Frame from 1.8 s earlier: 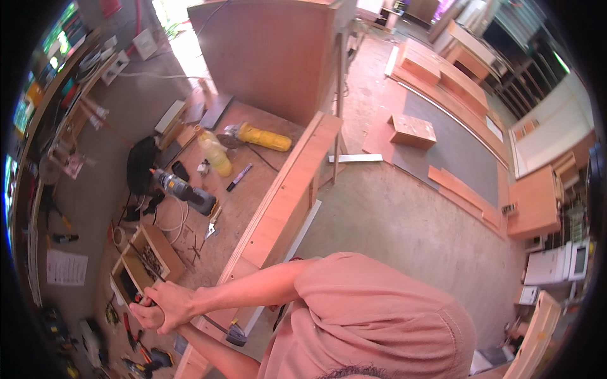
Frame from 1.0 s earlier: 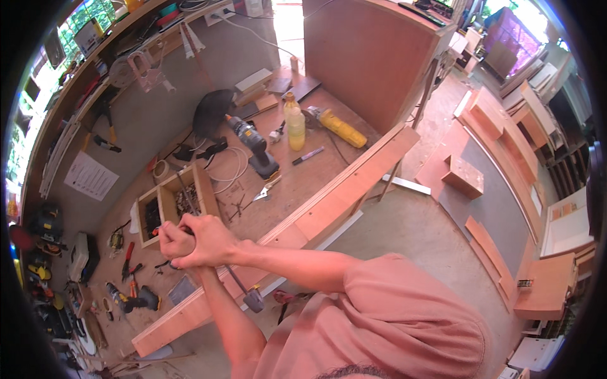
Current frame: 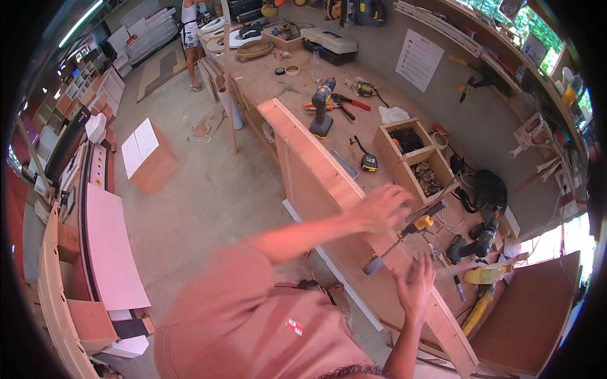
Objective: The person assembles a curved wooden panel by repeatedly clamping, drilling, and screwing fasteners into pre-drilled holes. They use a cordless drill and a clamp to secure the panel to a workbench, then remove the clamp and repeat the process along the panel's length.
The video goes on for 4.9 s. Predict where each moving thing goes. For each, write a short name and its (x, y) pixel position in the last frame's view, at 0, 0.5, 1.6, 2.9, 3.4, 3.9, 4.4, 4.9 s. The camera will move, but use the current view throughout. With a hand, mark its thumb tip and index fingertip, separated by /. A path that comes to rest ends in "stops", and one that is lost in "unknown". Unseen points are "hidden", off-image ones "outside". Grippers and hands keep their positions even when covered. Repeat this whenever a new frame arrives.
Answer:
grey and yellow cordless drill: (322, 102) (322, 102) (322, 102) (322, 102) (322, 102) (325, 102) (330, 105) (325, 68)
small black screw: hidden hidden hidden hidden hidden (360, 150) (361, 124) (357, 181)
left hand: (406, 213)/(408, 199) (357, 234)/(378, 208) (354, 200)/(346, 195) (307, 122)/(303, 106) (322, 126)/(318, 107) (321, 128)/(318, 104) (335, 129)/(339, 115) (339, 77)/(339, 79)
right hand: (396, 272)/(425, 251) (392, 284)/(414, 257) (404, 263)/(408, 272) (364, 144)/(371, 142) (359, 152)/(363, 151) (362, 148)/(366, 147) (363, 124)/(364, 122) (362, 178)/(362, 176)

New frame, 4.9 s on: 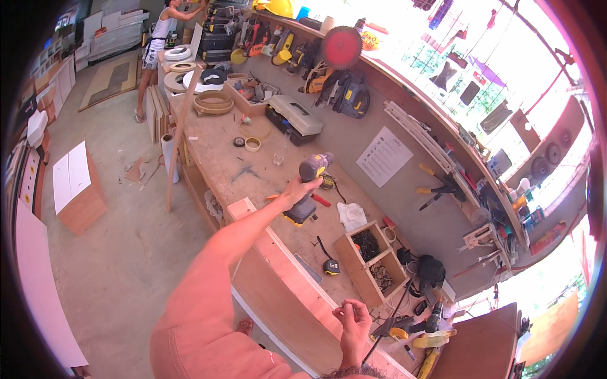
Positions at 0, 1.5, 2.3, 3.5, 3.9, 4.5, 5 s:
grey and yellow cordless drill: (311, 174) outside (315, 378) (318, 369) (319, 368) (318, 377) (322, 365)
small black screw: (341, 306) (318, 378) (354, 339) hidden hidden hidden hidden
left hand: (320, 185)/(316, 184) outside outside/(317, 361) (322, 373)/(322, 352) (313, 371)/(317, 361) (309, 370)/(314, 372) (320, 370)/(316, 347)
right hand: (347, 305)/(344, 301) outside/(318, 374) (358, 346)/(348, 339) (347, 359)/(340, 352) (380, 365)/(400, 342) (378, 370)/(400, 348) (375, 364)/(393, 342)

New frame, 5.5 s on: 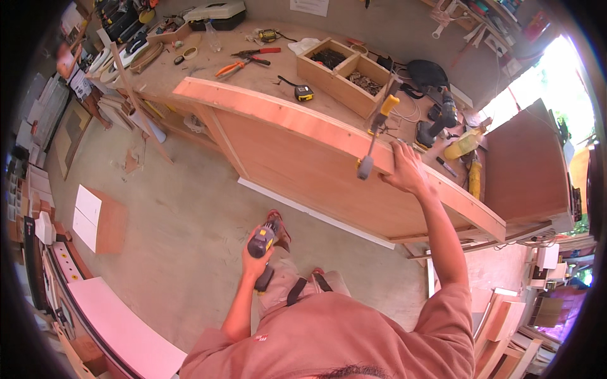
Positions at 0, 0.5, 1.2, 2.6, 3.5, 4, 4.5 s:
grey and yellow cordless drill: (264, 241) (240, 268) (211, 222) (316, 65) (314, 302) (327, 302) (352, 266)
small black screw: hidden hidden hidden hidden (326, 272) (341, 273) (374, 216)
left hand: (272, 249)/(258, 228) (246, 272)/(237, 265) (221, 220)/(217, 219) (321, 58)/(292, 38) (324, 309)/(308, 293) (332, 309)/(321, 289) (358, 273)/(344, 249)
right hand: (385, 177)/(396, 144) (292, 91)/(292, 89) (284, 79)/(282, 73) (431, 229)/(422, 226) (327, 269)/(326, 270) (345, 268)/(340, 270) (377, 220)/(370, 220)

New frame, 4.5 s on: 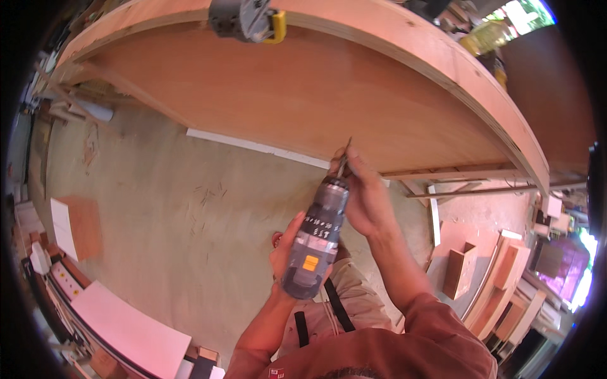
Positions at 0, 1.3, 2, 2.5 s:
grey and yellow cordless drill: (316, 242) (352, 168) (330, 203) (331, 208)
left hand: (330, 251)/(296, 212) (363, 170)/(329, 117) (302, 185)/(313, 176) (299, 179)/(330, 178)
right hand: (356, 152)/(342, 152) (405, 120)/(394, 107) (440, 110)/(438, 42) (442, 106)/(438, 44)

